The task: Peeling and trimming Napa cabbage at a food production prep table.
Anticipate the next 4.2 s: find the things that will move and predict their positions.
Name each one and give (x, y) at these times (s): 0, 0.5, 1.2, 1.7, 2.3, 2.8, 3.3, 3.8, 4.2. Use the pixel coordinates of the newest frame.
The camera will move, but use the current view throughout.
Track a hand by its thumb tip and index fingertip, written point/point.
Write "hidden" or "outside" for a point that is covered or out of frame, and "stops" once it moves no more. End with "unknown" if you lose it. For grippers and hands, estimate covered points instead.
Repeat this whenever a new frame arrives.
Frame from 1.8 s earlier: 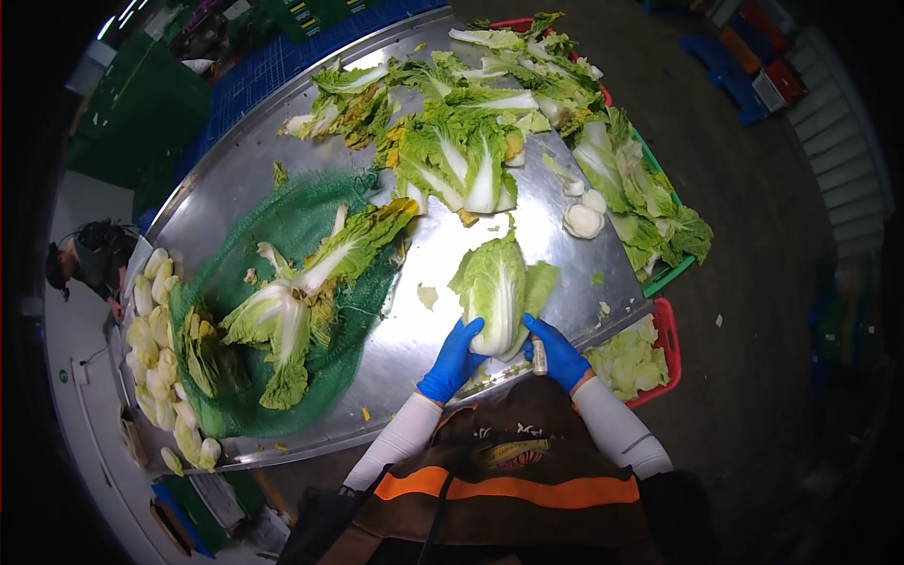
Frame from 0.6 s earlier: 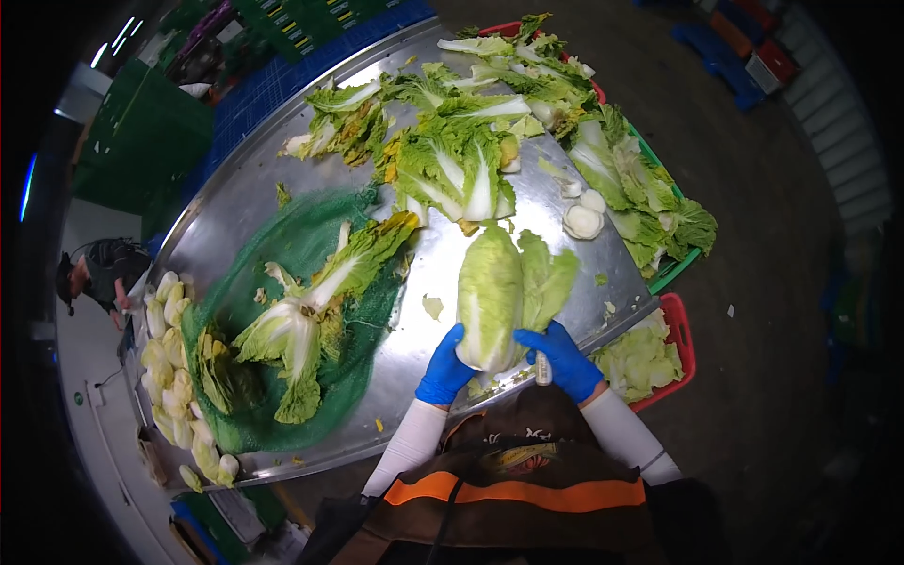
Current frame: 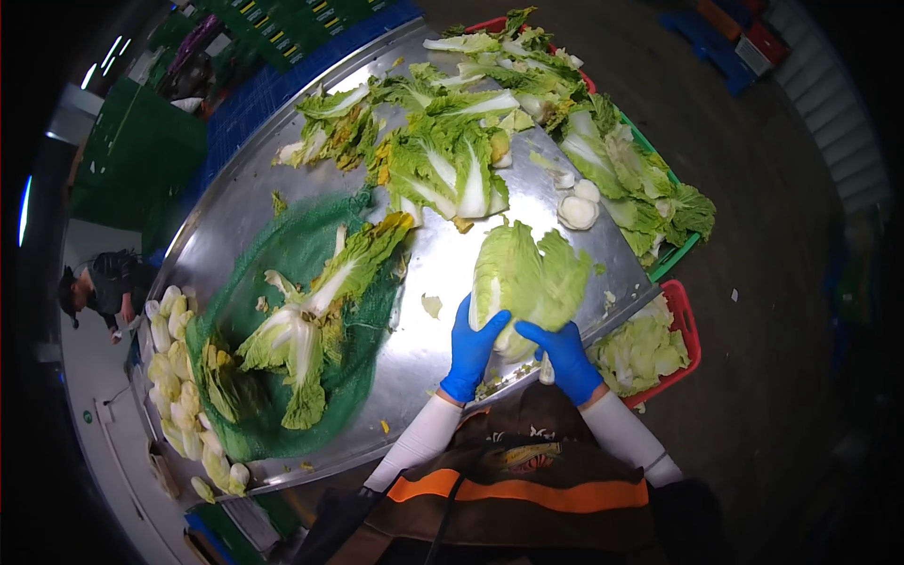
pale Napa cabbage: (506, 287) (511, 295) (513, 297) (519, 292) (529, 294) (537, 302) (516, 296) (498, 307) (574, 329)
curved knife: (547, 363) (635, 354) (575, 313) (557, 311) (568, 303) (578, 300) (569, 303) (533, 328) (577, 389)
light green cabbage leaves: (561, 282) (640, 336) hidden hidden hidden hidden hidden hidden hidden
pale cabbage leaf: hidden hidden (554, 283) (642, 348) hidden hidden hidden hidden hidden
left hand: (503, 315)/(488, 294) (476, 307)/(507, 299) (504, 315)/(506, 299) (517, 321)/(490, 292) (513, 309)/(502, 302) (513, 303)/(544, 303) (505, 305)/(520, 295) (504, 343)/(470, 317) (556, 366)/(532, 313)
right hand: (525, 330)/(530, 318) (616, 350)/(621, 343) (567, 317)/(569, 299) (529, 324)/(534, 313) (543, 322)/(541, 310) (553, 328)/(549, 303) (529, 335)/(541, 312) (511, 330)/(515, 321) (585, 353)/(586, 339)

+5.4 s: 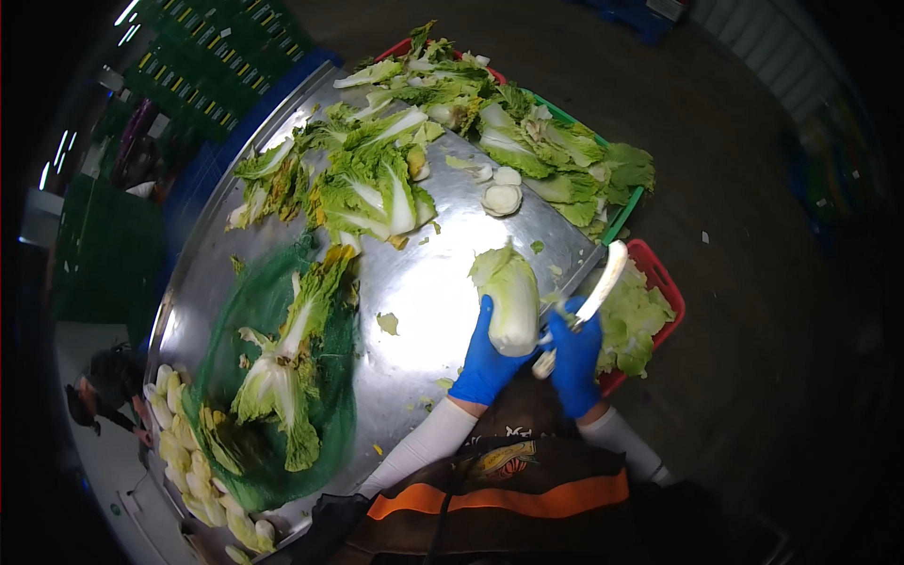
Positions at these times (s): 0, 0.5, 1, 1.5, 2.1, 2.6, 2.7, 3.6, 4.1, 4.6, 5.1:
pale Napa cabbage: (510, 299) (519, 311) (496, 290) (488, 287) (483, 284) (455, 280) (465, 281) (537, 301) (536, 297) (464, 332) (266, 400)
curved knife: (589, 305) (582, 301) (557, 284) (541, 353) hidden hidden hidden (612, 276) (559, 297) (505, 292) (460, 322)
yellow-green cabbage leaves: hidden (565, 284) (533, 270) (530, 257) (527, 255) (621, 278) (626, 285) (624, 291) (624, 291) (624, 291) hidden
left hand: (489, 303)/(524, 300) (488, 333)/(507, 322) (507, 330)/(487, 295) (483, 315)/(471, 286) (498, 310)/(470, 284) (412, 293)/(468, 273) (422, 290)/(468, 274) (489, 300)/(536, 293) (462, 298)/(492, 255) (491, 331)/(468, 300) (244, 401)/(257, 375)
right hand: (540, 316)/(553, 311) (567, 284)/(564, 284) (522, 310)/(527, 300) (508, 317)/(508, 290) (510, 309)/(515, 290) (610, 307)/(624, 294) (619, 311)/(640, 298) (599, 285)/(600, 284) (575, 288)/(545, 286) (521, 297)/(511, 289) (447, 328)/(452, 334)

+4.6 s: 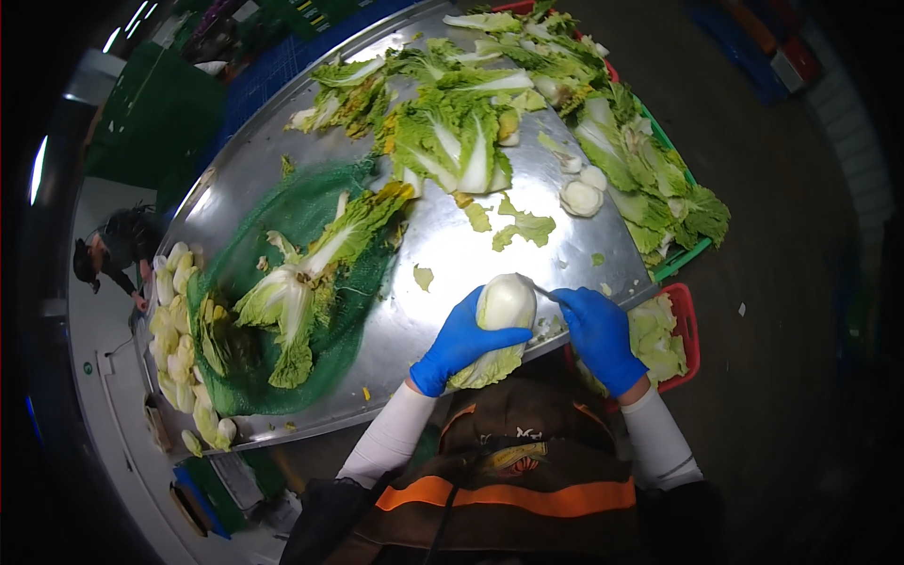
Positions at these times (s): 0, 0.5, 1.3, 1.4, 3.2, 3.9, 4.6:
pale Napa cabbage: (499, 325) (270, 322) (142, 335) (142, 335) hidden hidden hidden
leafy Napa cabbage: (277, 299) (277, 299) (277, 299) (275, 299) (445, 278) (403, 248) (500, 250)
curved knife: (551, 297) (492, 304) (346, 270) (341, 274) (497, 276) (514, 235) (535, 241)
dark green outer cabbage leaf: hidden hidden hidden hidden (546, 214) (549, 207) (542, 125)
left hand: (524, 334)/(512, 290) (247, 315)/(267, 291) (220, 320)/(216, 298) (243, 323)/(232, 296) (480, 292)/(445, 249) (404, 241)/(404, 210) (494, 308)/(459, 258)
right hand: (565, 308)/(558, 296) (477, 304)/(479, 311) (340, 295)/(350, 293) (332, 290)/(341, 288) (500, 295)/(504, 293) (511, 254)/(515, 251) (533, 237)/(518, 256)

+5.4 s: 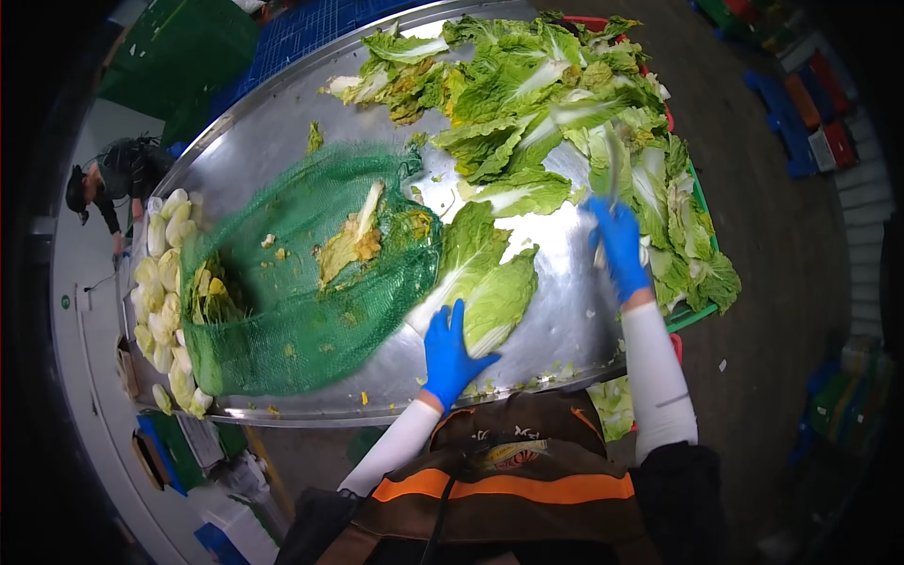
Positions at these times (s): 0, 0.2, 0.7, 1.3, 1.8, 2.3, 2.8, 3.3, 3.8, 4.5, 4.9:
leafy Napa cabbage: (497, 304) (480, 285) (392, 291) (475, 287) (512, 303) (510, 315) (477, 317) (494, 326) (475, 327) (494, 328) (487, 321)
curved knife: (613, 191) (568, 291) (470, 267) (525, 299) (553, 327) (557, 343) (555, 384) (545, 351) (539, 340) (535, 340) (536, 349)
large green leaf with white rib: (463, 257) (463, 257) (462, 229) (509, 200) stops
long green cabbage leaf: hidden hidden hidden hidden hidden (547, 302) (563, 315) (566, 339) stops
left hand: (495, 349)/(466, 307) (475, 325)/(458, 295) (375, 336)/(404, 315) (463, 333)/(476, 305) (500, 330)/(489, 312) (518, 360)/(501, 321) (460, 337)/(483, 327) (481, 360)/(486, 330) (454, 349)/(476, 339) (477, 343)/(479, 320) (476, 330)/(477, 320)
right hand: (589, 205)/(591, 207) (551, 289)/(549, 300) (485, 282)/(476, 257) (505, 317)/(509, 318) (523, 340)/(528, 338) (535, 350)/(533, 349) (546, 355)/(544, 354) (510, 374)/(523, 347) (511, 362)/(521, 354) (501, 363)/(514, 355) (505, 369)/(513, 358)

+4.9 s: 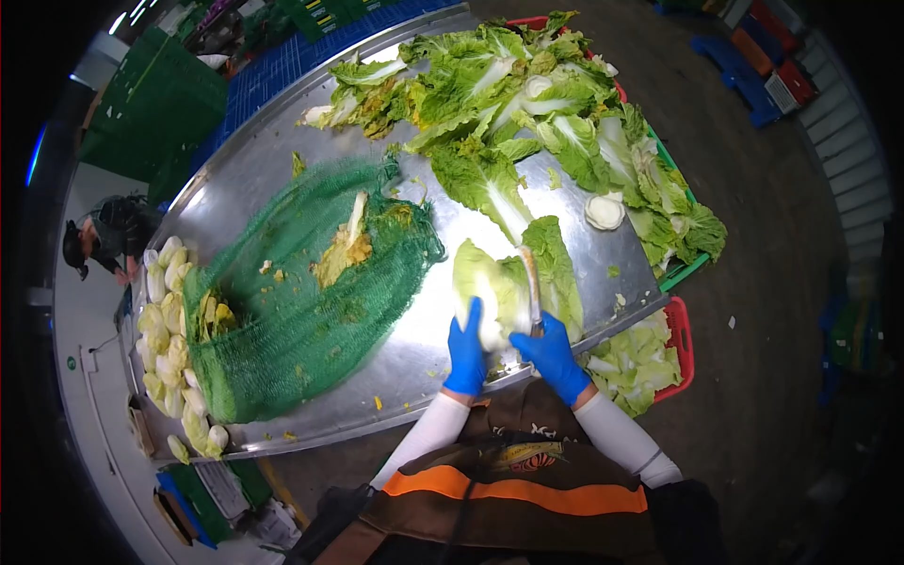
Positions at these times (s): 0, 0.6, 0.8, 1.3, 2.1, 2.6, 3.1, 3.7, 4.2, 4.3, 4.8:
leafy Napa cabbage: (484, 294) (492, 297) (493, 299) (461, 283) (501, 294) (495, 295) (482, 298) (497, 303) (461, 294) (468, 295) (485, 291)
curved knife: (535, 308) (545, 300) (540, 299) (546, 311) (545, 303) (525, 291) (565, 291) (536, 305) (567, 369) (559, 356) (547, 308)
left hand: (475, 305)/(476, 299) (484, 323)/(482, 306) (490, 328)/(485, 307) (449, 292)/(475, 286) (509, 333)/(492, 296) (508, 331)/(488, 303) (467, 315)/(476, 303) (486, 312)/(483, 301) (447, 309)/(486, 293) (450, 303)/(488, 291) (490, 315)/(473, 291)
right hand: (510, 333)/(515, 323) (511, 321)/(519, 310) (510, 322)/(517, 312) (517, 346)/(524, 328) (516, 328)/(527, 313) (519, 315)/(530, 296) (530, 315)/(549, 303) (510, 331)/(520, 314) (567, 335)/(555, 318) (544, 330)/(533, 317) (514, 331)/(523, 304)

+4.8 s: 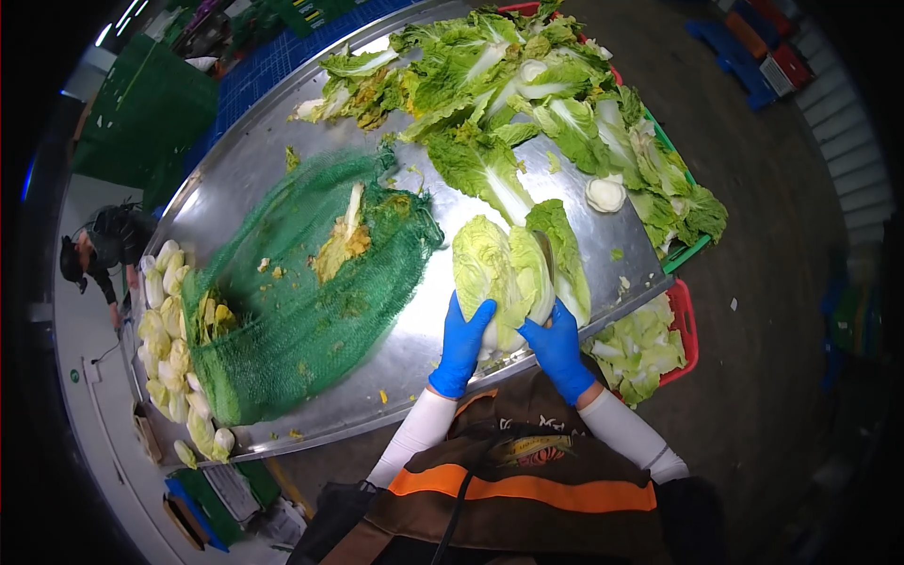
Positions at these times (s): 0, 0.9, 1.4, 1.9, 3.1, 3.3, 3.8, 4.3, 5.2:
leafy Napa cabbage: (486, 280) (492, 289) (498, 291) (503, 294) (470, 273) (466, 276) (477, 277) (304, 290) hidden
curved knife: (549, 294) (551, 300) (555, 300) (548, 297) (524, 278) (535, 278) (491, 319) (533, 277) (596, 242)
left hand: (491, 304)/(473, 280) (462, 293)/(479, 284) (499, 305)/(484, 285) (496, 305)/(487, 291) (429, 283)/(468, 269) (428, 287)/(473, 273) (440, 286)/(478, 265) (290, 314)/(304, 275) (245, 303)/(258, 292)
right hand: (517, 319)/(525, 291) (518, 327)/(523, 304) (513, 327)/(525, 301) (516, 322)/(519, 301) (486, 313)/(506, 291) (502, 300)/(512, 287) (489, 342)/(494, 324) (517, 313)/(523, 287) (567, 275)/(583, 261)

